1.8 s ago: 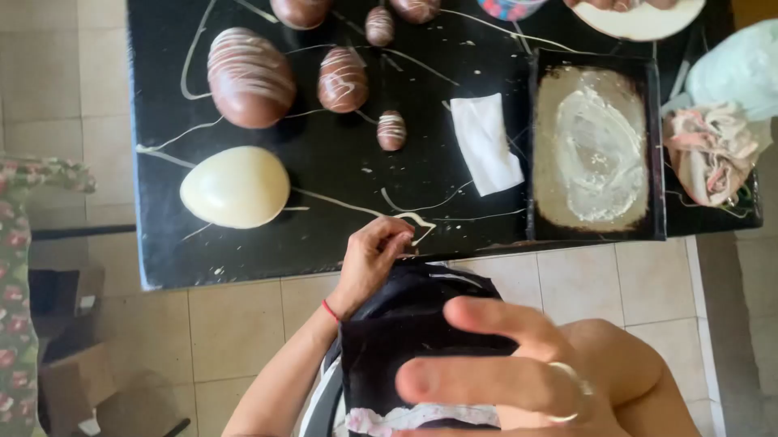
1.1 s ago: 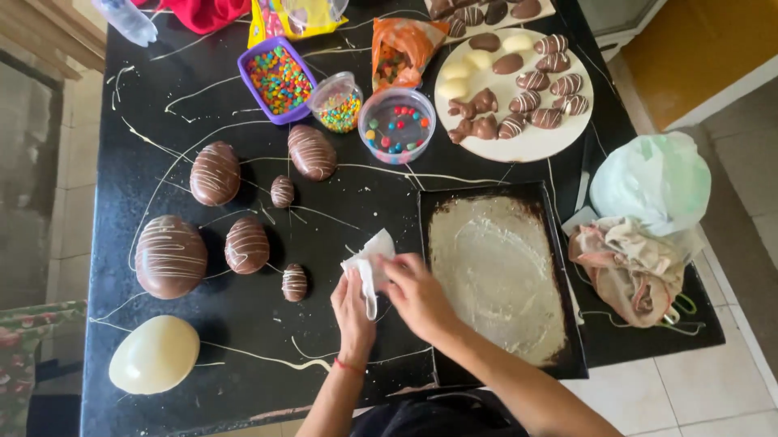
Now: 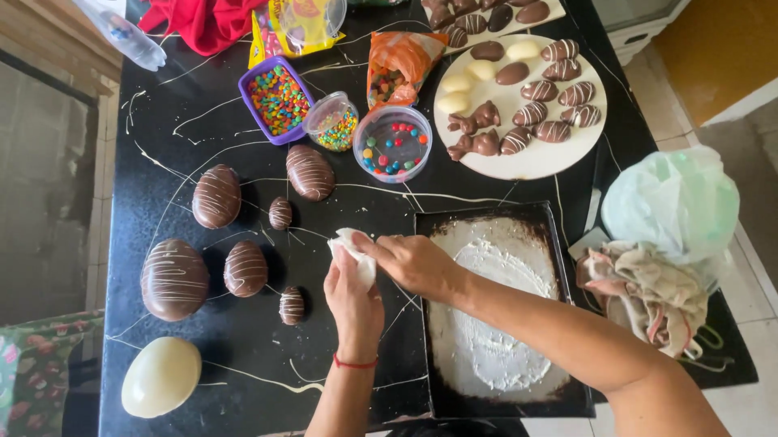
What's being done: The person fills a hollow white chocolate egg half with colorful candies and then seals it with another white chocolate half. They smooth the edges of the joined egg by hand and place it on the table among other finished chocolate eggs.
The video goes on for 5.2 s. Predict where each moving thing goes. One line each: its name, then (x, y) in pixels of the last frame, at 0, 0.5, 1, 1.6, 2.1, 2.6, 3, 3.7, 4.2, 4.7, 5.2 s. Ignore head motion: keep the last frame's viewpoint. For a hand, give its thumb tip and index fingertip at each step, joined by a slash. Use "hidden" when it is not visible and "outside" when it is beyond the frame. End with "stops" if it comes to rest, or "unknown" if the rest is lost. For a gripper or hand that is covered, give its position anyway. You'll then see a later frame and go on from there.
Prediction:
white paper napkin: (354, 252) (298, 303) (335, 258) stops
small white chocolate egg half: (452, 103) (452, 103) (452, 103) (451, 87) (453, 101) (455, 118) (462, 182) (474, 293) (475, 288) (476, 295) (477, 298)
small white chocolate egg half: (458, 83) (458, 83) (458, 83) (467, 72) (450, 83) (449, 74) (512, 216) (517, 369) (529, 356) (497, 339) (493, 350)
left hand: (341, 252)/(355, 248) (253, 295)/(284, 313) (357, 256)/(330, 228) (458, 105)/(458, 100) (447, 106)/(454, 102) (452, 133)/(452, 103) (469, 291)/(489, 287) (478, 306)/(478, 290) (473, 305)/(477, 288) (475, 311)/(479, 296) (473, 317)/(477, 304)
right hand: (377, 256)/(353, 237) (312, 347)/(300, 341) (622, 277)/(643, 300) (491, 68)/(482, 72) (472, 80)/(445, 70) (465, 120)/(456, 106) (525, 242)/(505, 176) (524, 400)/(528, 333) (531, 378)/(534, 328) (501, 356)/(497, 319) (496, 366)/(490, 332)

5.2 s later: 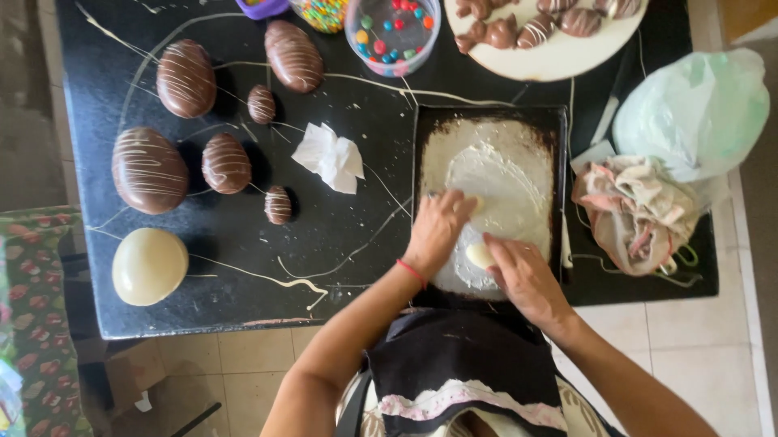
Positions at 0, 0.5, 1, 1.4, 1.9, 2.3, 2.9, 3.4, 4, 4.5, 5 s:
small white chocolate egg half: (472, 204) (463, 214) hidden hidden hidden hidden hidden hidden (437, 166) (434, 156) (392, 115)
medium drizzled milk chocolate egg: (293, 56) (293, 56) (290, 58) (270, 57) (253, 66) stops
pinch of colorful candies: hidden hidden hidden hidden hidden hidden hidden (289, 2) (350, 84) (412, 166) (389, 116)
left hand: (466, 223)/(472, 210) (448, 222)/(464, 211) (467, 217)/(469, 217) (497, 215)/(503, 214) (495, 215)/(499, 206) (498, 231)/(502, 214) (486, 230)/(493, 216) (471, 206)/(470, 204) (425, 165)/(441, 147) (420, 157)/(433, 146) (378, 119)/(389, 111)
right hand: (483, 268)/(481, 237) (486, 279)/(483, 237) (276, 58)/(282, 23) (256, 81)/(248, 14) (289, 9)/(290, 8) (265, 13)/outside outside (287, 3)/(284, 4) (423, 162)/(420, 160) (414, 150)/(404, 156) (374, 103)/(355, 99)

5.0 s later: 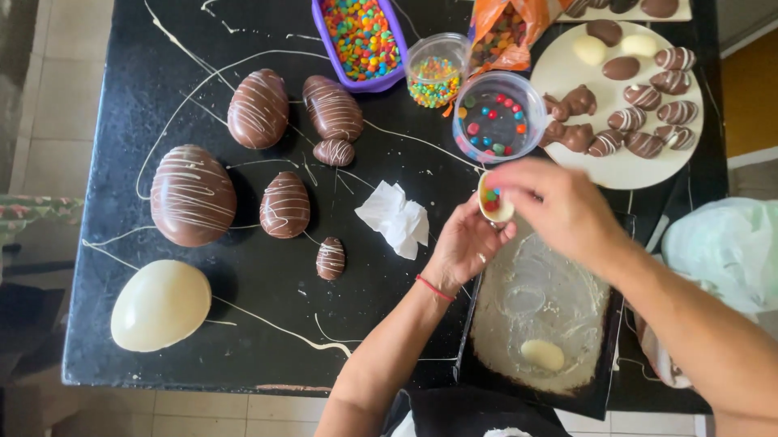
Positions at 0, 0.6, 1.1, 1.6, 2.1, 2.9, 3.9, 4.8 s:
small white chocolate egg half: (495, 197) (437, 157) (441, 122) (449, 122) (439, 163) (448, 182) (469, 320) (514, 315)
small white chocolate egg half: (542, 354) (542, 354) (542, 354) (542, 354) (542, 354) (542, 354) (534, 337) (559, 318)
pinch of colorful candies: (491, 197) (435, 156) (436, 123) (446, 124) (437, 163) (447, 183) (468, 319) (513, 314)
left hand: (478, 196)/(491, 192) (424, 161)/(439, 157) (428, 128)/(438, 124) (435, 127)/(448, 122) (426, 168)/(439, 166) (434, 186)/(447, 176) (455, 322)/(473, 304) (503, 319)/(515, 295)
right hand: (507, 191)/(487, 183) (449, 75)/(448, 80) (445, 108)/(435, 106) (447, 103)/(442, 104) (467, 132)/(465, 129) (482, 140)/(479, 133) (540, 352)/(537, 341) (555, 339)/(577, 307)

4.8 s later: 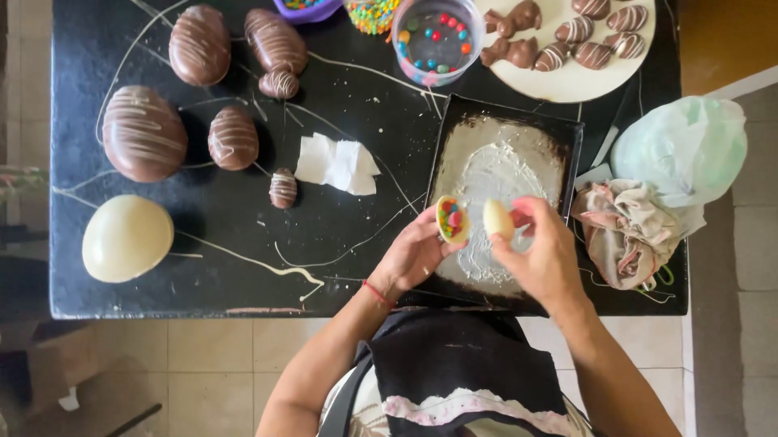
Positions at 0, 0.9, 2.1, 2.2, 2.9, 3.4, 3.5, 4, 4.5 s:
small white chocolate egg half: (452, 220) (451, 223) (462, 234) (461, 235) (458, 236) (456, 240) (451, 241) (448, 239) (442, 229)
small white chocolate egg half: (497, 221) (450, 223) (460, 234) (460, 235) (455, 236) (450, 242) (445, 243) (445, 241) (443, 228)
left hand: (440, 224)/(453, 202) (445, 229)/(457, 200) (450, 233)/(469, 212) (451, 233)/(469, 214) (449, 234)/(467, 214) (448, 234)/(465, 219) (445, 232)/(464, 217) (439, 237)/(461, 216) (429, 239)/(444, 203)
right hand: (492, 239)/(512, 208) (450, 240)/(466, 209) (453, 270)/(448, 190) (454, 268)/(448, 190) (446, 291)/(443, 197) (433, 298)/(427, 231) (431, 314)/(421, 246) (431, 277)/(433, 213) (435, 277)/(445, 206)

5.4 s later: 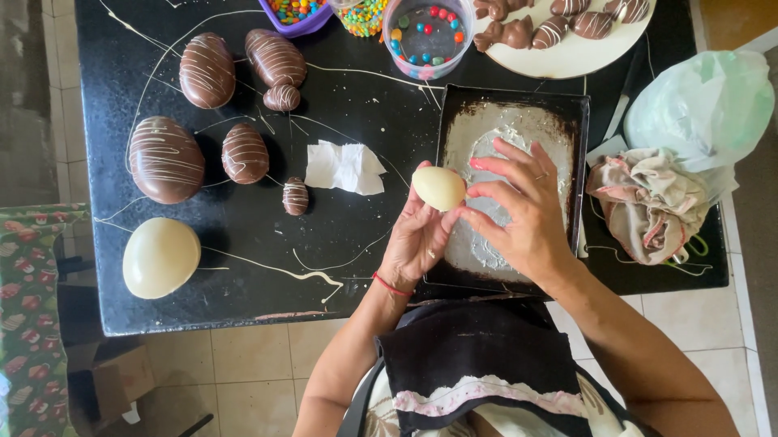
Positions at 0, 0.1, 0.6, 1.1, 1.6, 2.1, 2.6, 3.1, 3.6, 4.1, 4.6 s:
small white chocolate egg half: (439, 188) (436, 185) (399, 175) (422, 204) (428, 216) (434, 230) (446, 227) (429, 236) (441, 224) (444, 228) (421, 220)
small white chocolate egg half: (439, 187) (436, 183) (400, 175) (423, 202) (429, 214) (435, 229) (447, 226) (431, 235) (443, 222) (446, 227) (422, 219)
left hand: (431, 207)/(428, 163) (426, 204)/(425, 161) (389, 194)/(411, 160) (411, 215)/(444, 189) (415, 216)/(453, 196) (417, 224)/(449, 219) (431, 227)/(463, 203) (431, 224)/(457, 212) (423, 237)/(442, 202) (444, 238)/(452, 197) (415, 226)/(440, 193)
right hand: (455, 209)/(471, 198) (454, 219)/(466, 208) (519, 374)/(480, 305) (430, 257)/(451, 152) (452, 241)/(453, 159) (457, 217)/(441, 199) (440, 239)/(426, 199) (406, 300)/(394, 256) (425, 264)/(387, 184) (417, 203)/(387, 164) (431, 260)/(392, 168)

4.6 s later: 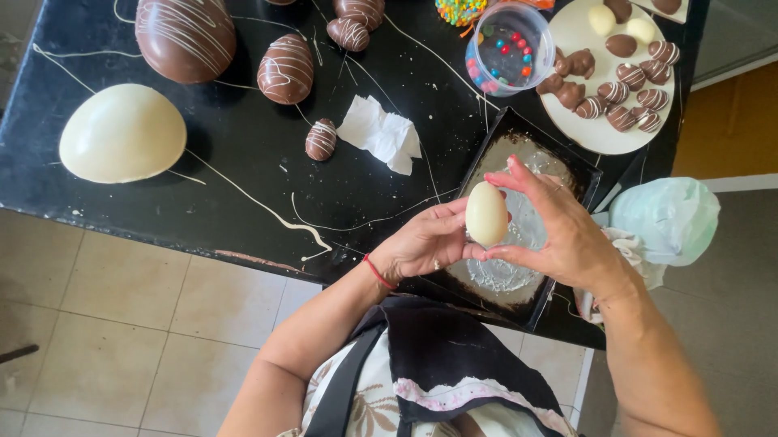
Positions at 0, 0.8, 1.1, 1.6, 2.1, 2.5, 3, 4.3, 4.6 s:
small white chocolate egg half: (486, 215) (481, 217) (471, 210) (472, 208) (460, 207) (455, 204) (441, 207) (265, 163) (273, 161)
small white chocolate egg half: (487, 214) (482, 217) (472, 209) (474, 209) (461, 207) (456, 204) (442, 206) (266, 164) (274, 160)
left hand: (468, 218)/(498, 197) (450, 204)/(481, 194) (481, 232)/(457, 186) (484, 234)/(467, 194) (451, 235)/(452, 189) (443, 229)/(447, 184) (443, 232)/(438, 193) (293, 172)/(249, 142) (415, 153)/(409, 122)
right hand: (486, 255)/(509, 156) (466, 244)/(512, 158) (450, 226)/(493, 160) (451, 233)/(497, 156) (447, 232)/(485, 160) (450, 225)/(478, 162) (447, 214)/(474, 162) unknown

